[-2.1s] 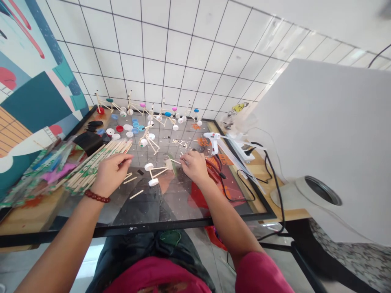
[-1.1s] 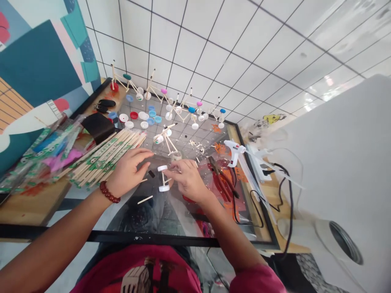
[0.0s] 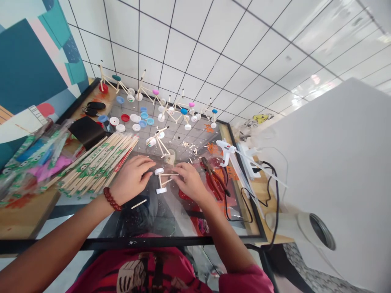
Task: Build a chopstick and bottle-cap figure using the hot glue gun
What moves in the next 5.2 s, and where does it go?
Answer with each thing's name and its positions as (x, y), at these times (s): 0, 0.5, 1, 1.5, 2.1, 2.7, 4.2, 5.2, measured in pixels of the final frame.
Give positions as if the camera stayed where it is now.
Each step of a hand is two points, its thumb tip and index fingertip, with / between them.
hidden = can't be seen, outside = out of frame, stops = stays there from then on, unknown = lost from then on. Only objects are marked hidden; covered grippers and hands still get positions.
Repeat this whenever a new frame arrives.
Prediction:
chopstick frame with two white cap wheels: (164, 180) (160, 174) (155, 177) (161, 177) (166, 172) (173, 173) (188, 149) (201, 145)
left hand: (150, 170)/(156, 167) (159, 174)/(156, 170) (159, 170)/(152, 177) (140, 167)/(137, 166) (165, 182)/(163, 176) (173, 173)/(171, 166) unknown
right hand: (174, 175)/(169, 174) (172, 172)/(168, 175) (168, 173)/(164, 175) (174, 170)/(168, 174) (179, 167)/(179, 156) (177, 168)/(177, 171) (190, 147)/(190, 150) (206, 138)/(205, 141)

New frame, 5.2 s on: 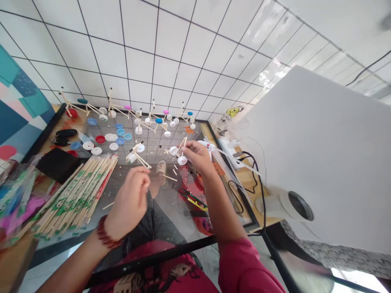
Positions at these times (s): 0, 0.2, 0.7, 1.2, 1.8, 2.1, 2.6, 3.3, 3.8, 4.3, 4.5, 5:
chopstick frame with two white cap wheels: (180, 152) (174, 152) (160, 154) stops
left hand: (146, 181)/(149, 187) (121, 191)/(118, 198) (140, 187)/(149, 180) (141, 190)/(145, 185) (140, 192)/(147, 185) (141, 192)/(147, 185) (141, 192)/(147, 186) (142, 192)/(147, 185) (141, 192)/(147, 186) (140, 192)/(146, 191) (143, 193)/(148, 193) (142, 186)/(150, 184)
right hand: (180, 147)/(181, 149) (171, 149)/(171, 151) (172, 160)/(167, 156) (172, 175)/(167, 171) (168, 169)/(167, 172) (172, 164)/(172, 168) (170, 168)/(168, 168) (162, 187)/(162, 189) (176, 167)/(175, 171) (161, 184)/(161, 186) stops

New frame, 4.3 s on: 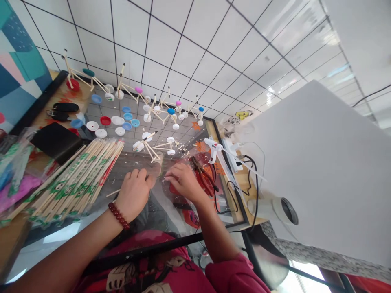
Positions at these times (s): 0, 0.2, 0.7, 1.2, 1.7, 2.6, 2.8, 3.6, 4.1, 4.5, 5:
chopstick frame with two white cap wheels: (167, 146) (167, 146) (167, 146) (167, 146) (167, 146) (167, 146) (167, 146) (167, 146) (163, 144) (180, 148) (165, 174)
left hand: (146, 182)/(150, 182) (148, 184)/(152, 184) (152, 177)/(160, 176) (156, 179)/(165, 177) (156, 179)/(162, 178) (161, 187)/(154, 204) (163, 196)/(155, 217) (125, 133)/(124, 133) (127, 145)/(128, 141) (127, 146)/(128, 142) (159, 178)/(159, 176)
right hand: (167, 176)/(166, 179) (165, 178)/(163, 180) (169, 176)/(169, 181) (192, 180)/(188, 187) (160, 174)/(156, 176) (160, 202)/(157, 190) (163, 206)/(157, 206) (209, 207)/(202, 202) (165, 149)/(164, 150) (176, 155)/(174, 156) (160, 182)/(158, 184)

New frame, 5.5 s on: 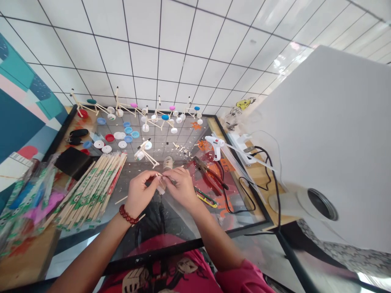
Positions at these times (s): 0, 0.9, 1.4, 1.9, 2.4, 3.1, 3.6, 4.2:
chopstick frame with two white cap wheels: (161, 181) (170, 197) (163, 206) (161, 212) (156, 212) (152, 218) (151, 220) (155, 219)
red-handled pliers: (208, 173) (208, 173) (208, 173) (208, 171) (199, 176) (185, 197) (187, 198) (188, 195)
left hand: (161, 176)/(162, 177) (172, 185)/(172, 187) (174, 188)/(175, 191) (175, 191)/(175, 200) (174, 189)/(172, 196) (175, 195)/(170, 203) (174, 198)/(170, 205) (175, 196)/(172, 208)
right hand: (163, 177)/(160, 178) (169, 178)/(166, 180) (214, 187)/(215, 185) (209, 183)/(213, 184) (204, 205)/(207, 200) (209, 222)/(202, 218) (209, 222)/(206, 215) (202, 212)/(195, 201)

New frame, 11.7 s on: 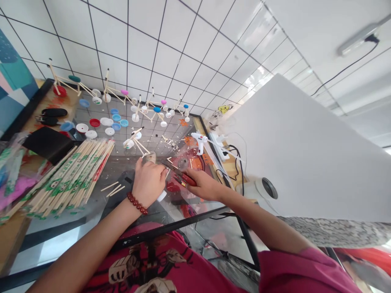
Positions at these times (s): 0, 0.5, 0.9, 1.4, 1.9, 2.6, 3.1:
chopstick frame with two white cap wheels: (162, 189) (168, 184) (168, 179) (157, 185) (153, 187) (155, 186) (150, 184)
red-handled pliers: (183, 176) (183, 168) (189, 164) (191, 169) stops
left hand: (165, 170)/(165, 177) (170, 166)/(170, 175) (171, 165)/(172, 173) (161, 172)/(161, 171) (158, 173)/(155, 177) (160, 175)/(158, 176) (153, 171)/(152, 175)
right hand: (187, 186)/(184, 182) (188, 177)/(186, 175) (195, 182)/(185, 165) (192, 178)/(194, 169) (193, 177)/(194, 169) (153, 179)/(156, 185) (201, 149)/(206, 149)

